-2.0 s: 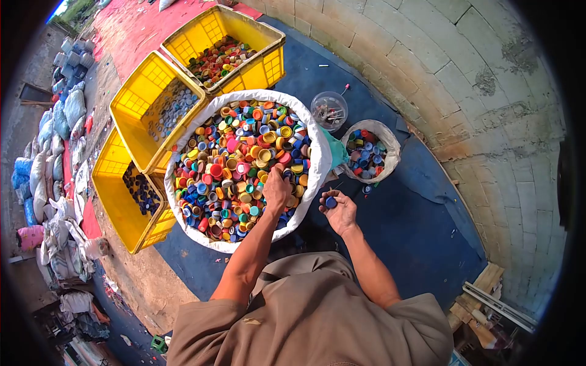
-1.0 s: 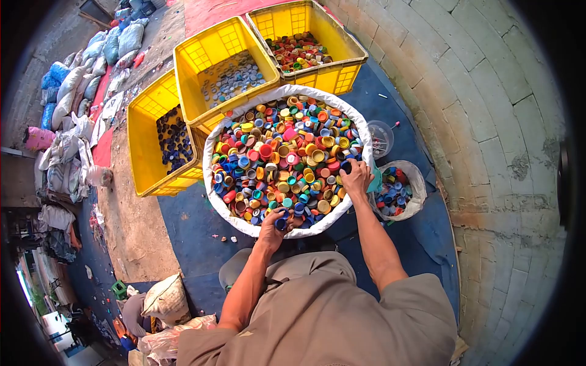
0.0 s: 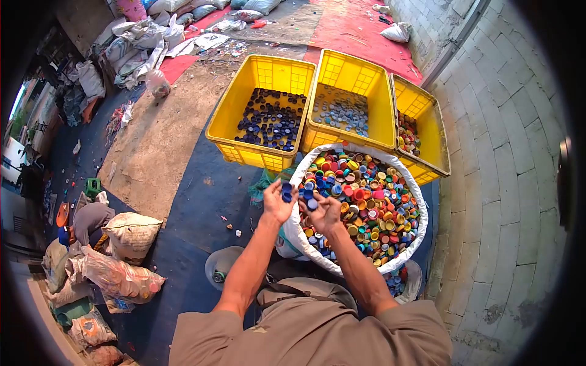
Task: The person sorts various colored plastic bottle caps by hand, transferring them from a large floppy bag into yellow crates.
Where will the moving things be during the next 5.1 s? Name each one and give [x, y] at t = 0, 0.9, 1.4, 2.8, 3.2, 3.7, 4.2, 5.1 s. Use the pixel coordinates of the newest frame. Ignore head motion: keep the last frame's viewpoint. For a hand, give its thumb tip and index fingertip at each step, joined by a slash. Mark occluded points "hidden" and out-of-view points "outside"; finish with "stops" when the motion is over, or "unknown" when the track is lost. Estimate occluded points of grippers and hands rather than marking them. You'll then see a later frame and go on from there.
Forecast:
pale blue bottle caps: hidden hidden hidden [287, 251] [280, 262] [326, 243] [337, 249] [320, 246]
left hand: [277, 180]/[290, 182] [310, 236]/[305, 226] [319, 216]/[322, 200] [283, 242]/[286, 243] [278, 252]/[281, 252] [333, 228]/[334, 227] [346, 233]/[344, 235] [325, 252]/[322, 246]
right hand: [322, 200]/[309, 192] [358, 267]/[359, 258] [367, 273]/[371, 263] [330, 214]/[333, 200] [321, 211]/[320, 196] [333, 241]/[336, 228] [358, 246]/[377, 235] [358, 253]/[361, 252]

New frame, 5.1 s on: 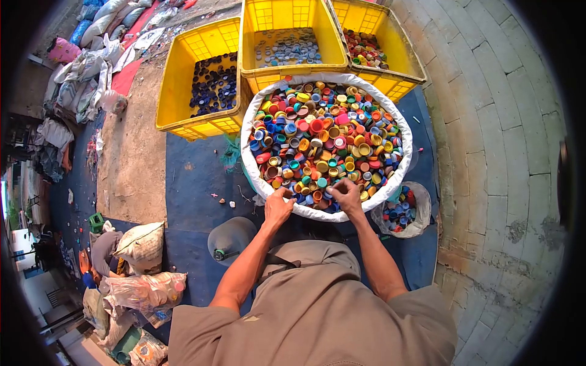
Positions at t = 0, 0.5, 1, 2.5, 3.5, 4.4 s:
left hand: [294, 200]/[290, 194] [282, 208]/[277, 205] [290, 199]/[283, 184] [284, 176]/[296, 175] [258, 144]/[262, 145] [262, 162]/[262, 154]
right hand: [331, 191]/[334, 189] [312, 205]/[306, 189] [319, 190]/[333, 173] [338, 183]/[328, 178] [348, 156]/[348, 146] [332, 210]/[328, 203]

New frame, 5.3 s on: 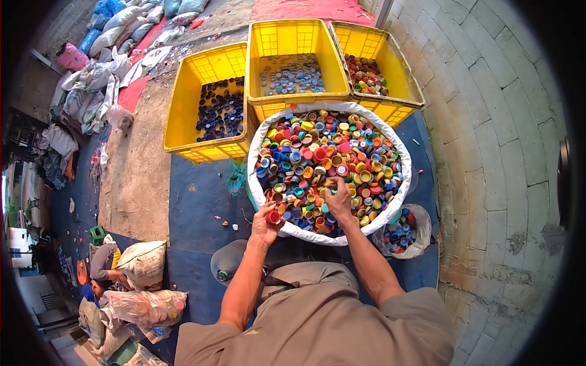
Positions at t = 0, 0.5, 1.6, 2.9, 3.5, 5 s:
red bottle caps: [274, 217] [271, 244] [314, 213] [271, 226] [318, 206] hidden
left hand: [271, 205]/[272, 201] [266, 221]/[268, 221] [325, 209]/[322, 207] [254, 212]/[272, 210] [303, 187]/[321, 189] [301, 221]/[301, 220]
right hand: [328, 188]/[333, 181] [316, 159]/[320, 145] [335, 204]/[329, 207] [302, 153]/[311, 143] [354, 218]/[346, 202] [340, 180]/[354, 164]

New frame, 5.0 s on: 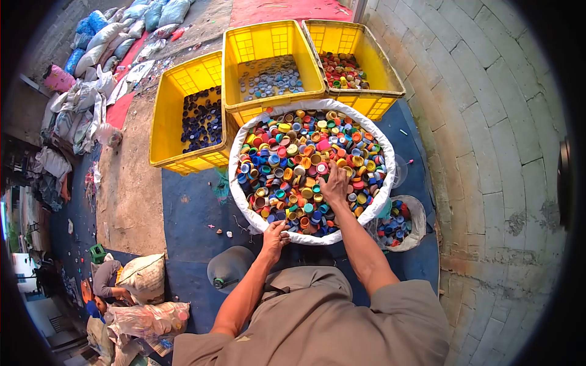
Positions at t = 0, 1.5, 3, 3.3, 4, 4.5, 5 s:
small pink bottle caps: hidden [353, 234] [346, 226] hidden hidden hidden [321, 210]
left hand: [283, 223]/[284, 222] [317, 171]/[313, 167] [313, 177]/[310, 163] [319, 178]/[307, 165] [291, 197]/[303, 195] [296, 202]/[297, 193] [288, 201]/[291, 196]
right hand: [320, 179]/[332, 161] [358, 221]/[351, 226] [347, 215]/[343, 215] [333, 214]/[337, 207] [313, 210]/[310, 187] [303, 215]/[305, 195] [306, 209]/[311, 200]

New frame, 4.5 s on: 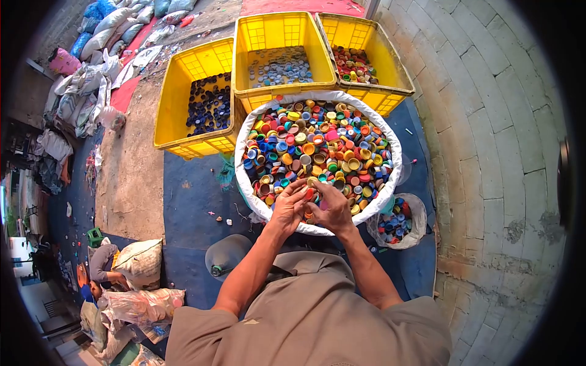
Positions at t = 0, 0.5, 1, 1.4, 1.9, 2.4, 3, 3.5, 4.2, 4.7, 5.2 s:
small pink bottle caps: hidden [329, 199] [353, 187] hidden hidden hidden hidden hidden hidden hidden hidden
large bright pink cap: [331, 135] [331, 135] [331, 135] [331, 135] [339, 138] [347, 142] [353, 184] [352, 202] [347, 203] [345, 200] [349, 182]
small pink bottle caps: [307, 194] [302, 194] [288, 207] [280, 223] [277, 232] hidden hidden hidden hidden hidden [324, 168]
left hand: [304, 189]/[305, 181] [296, 188]/[299, 183] [288, 192]/[293, 188] [278, 204]/[281, 203] [275, 211]/[276, 212] [284, 204]/[281, 206] [345, 196]/[337, 182] [323, 194]/[316, 192] [308, 175]/[307, 159] [309, 160]/[308, 160] [319, 151]/[327, 156]
right hand: [311, 203]/[315, 182] [314, 197]/[320, 188] [353, 169]/[354, 165] [331, 130]/[343, 126] [325, 137]/[336, 128] [343, 145]/[350, 136] [367, 172]/[354, 175] [364, 191]/[351, 193] [360, 192]/[346, 192] [359, 189]/[343, 189] [366, 174]/[354, 169]

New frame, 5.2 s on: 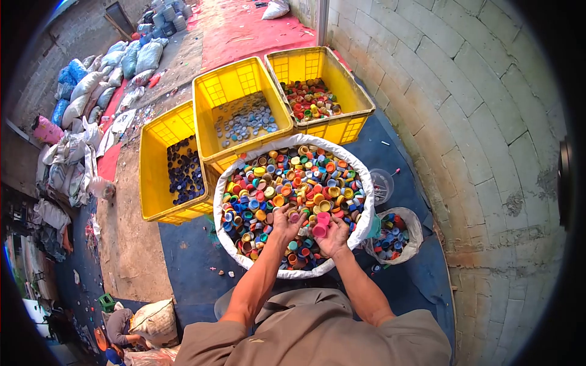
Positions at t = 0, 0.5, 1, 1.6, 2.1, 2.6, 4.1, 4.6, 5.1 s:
dark brown bottle caps: hidden hidden hidden hidden [310, 231] [333, 241] [347, 206] [360, 230] [365, 256]
dark brown bottle caps: hidden hidden [250, 265] [254, 281] [255, 279] [269, 242] [281, 261] hidden hidden
left hand: [286, 203]/[294, 206] [253, 146]/[274, 153] [241, 256]/[249, 263] [247, 273]/[252, 274] [248, 271]/[253, 272] [277, 238]/[275, 238] [277, 246]/[280, 253] [332, 233]/[326, 235] [342, 224]/[334, 221]
right hand: [333, 215]/[321, 212] [341, 148]/[333, 146] [310, 250]/[313, 244] [311, 217]/[315, 213] [312, 239]/[309, 218] [345, 240]/[336, 231] [345, 211]/[346, 205] [361, 223]/[362, 222] [369, 246]/[367, 242]

